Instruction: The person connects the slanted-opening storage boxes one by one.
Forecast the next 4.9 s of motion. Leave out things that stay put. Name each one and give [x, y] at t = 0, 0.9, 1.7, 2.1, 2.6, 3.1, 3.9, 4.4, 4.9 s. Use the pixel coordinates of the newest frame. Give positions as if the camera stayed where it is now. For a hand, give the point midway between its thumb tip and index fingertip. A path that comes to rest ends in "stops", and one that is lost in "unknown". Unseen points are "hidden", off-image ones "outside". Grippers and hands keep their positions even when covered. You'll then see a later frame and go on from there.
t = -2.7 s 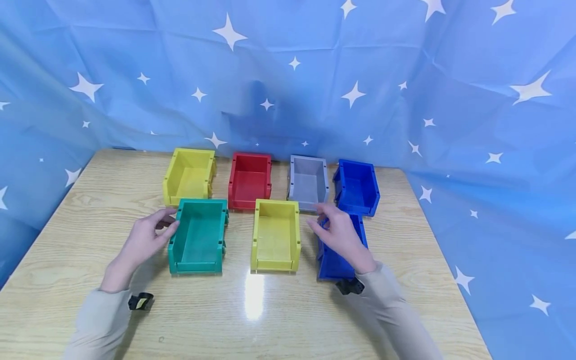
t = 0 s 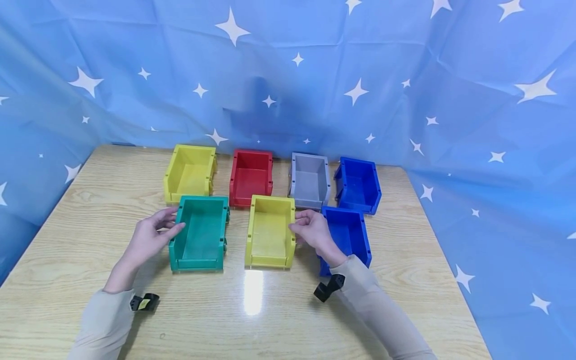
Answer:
yellow storage box: [271, 232] [264, 226] [254, 224] [253, 224] [249, 227] [249, 230] stops
right hand: [299, 223] [294, 218] [283, 215] [281, 215] [279, 215] [281, 212] [216, 213] [206, 218] [203, 228]

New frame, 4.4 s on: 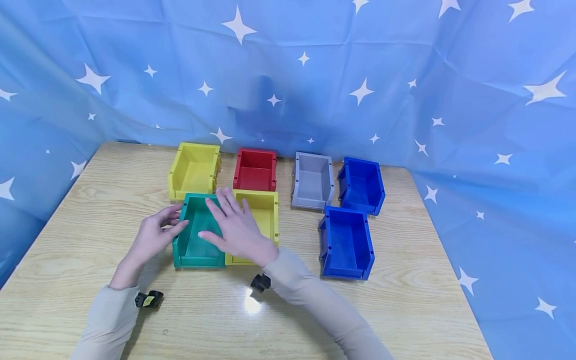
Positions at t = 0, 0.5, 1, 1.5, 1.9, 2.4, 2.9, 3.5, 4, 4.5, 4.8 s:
right hand: [210, 216] [207, 226] [208, 229] [228, 215] [248, 209] [276, 205] [314, 204] [360, 214] [376, 222] [377, 229] [375, 230]

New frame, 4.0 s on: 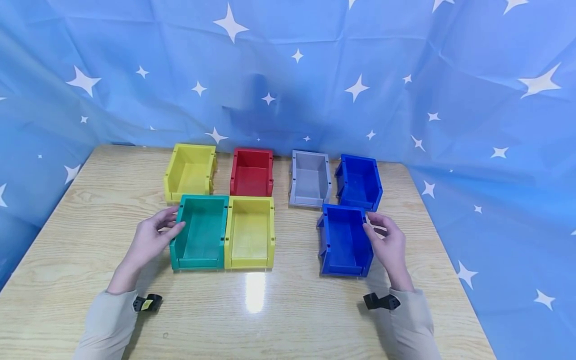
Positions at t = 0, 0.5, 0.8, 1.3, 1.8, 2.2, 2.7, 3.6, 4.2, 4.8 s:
blue storage box: [345, 241] [346, 241] [345, 241] [343, 240] [334, 236] [323, 231] [309, 225] [303, 223] stops
right hand: [374, 219] [375, 226] [373, 227] [372, 228] [362, 222] [351, 215] [337, 207] [331, 207] stops

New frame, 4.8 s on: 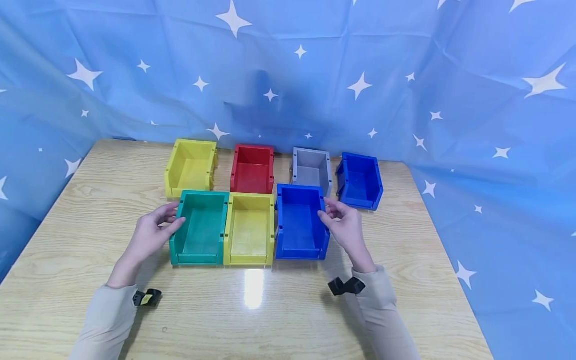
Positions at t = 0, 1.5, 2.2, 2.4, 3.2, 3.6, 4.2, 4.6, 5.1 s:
right hand: [329, 206] [257, 208] [254, 212] [254, 212] [254, 215] stops

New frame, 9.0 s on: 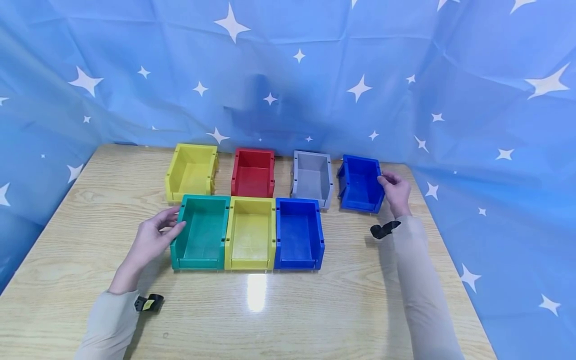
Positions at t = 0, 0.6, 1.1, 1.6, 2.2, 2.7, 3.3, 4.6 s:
blue storage box: [362, 184] [362, 184] [369, 191] [375, 199] [371, 212] [359, 225] [354, 227] [351, 228]
right hand: [388, 173] [388, 175] [396, 182] [405, 189] [401, 200] [389, 209] [382, 211] [381, 212]

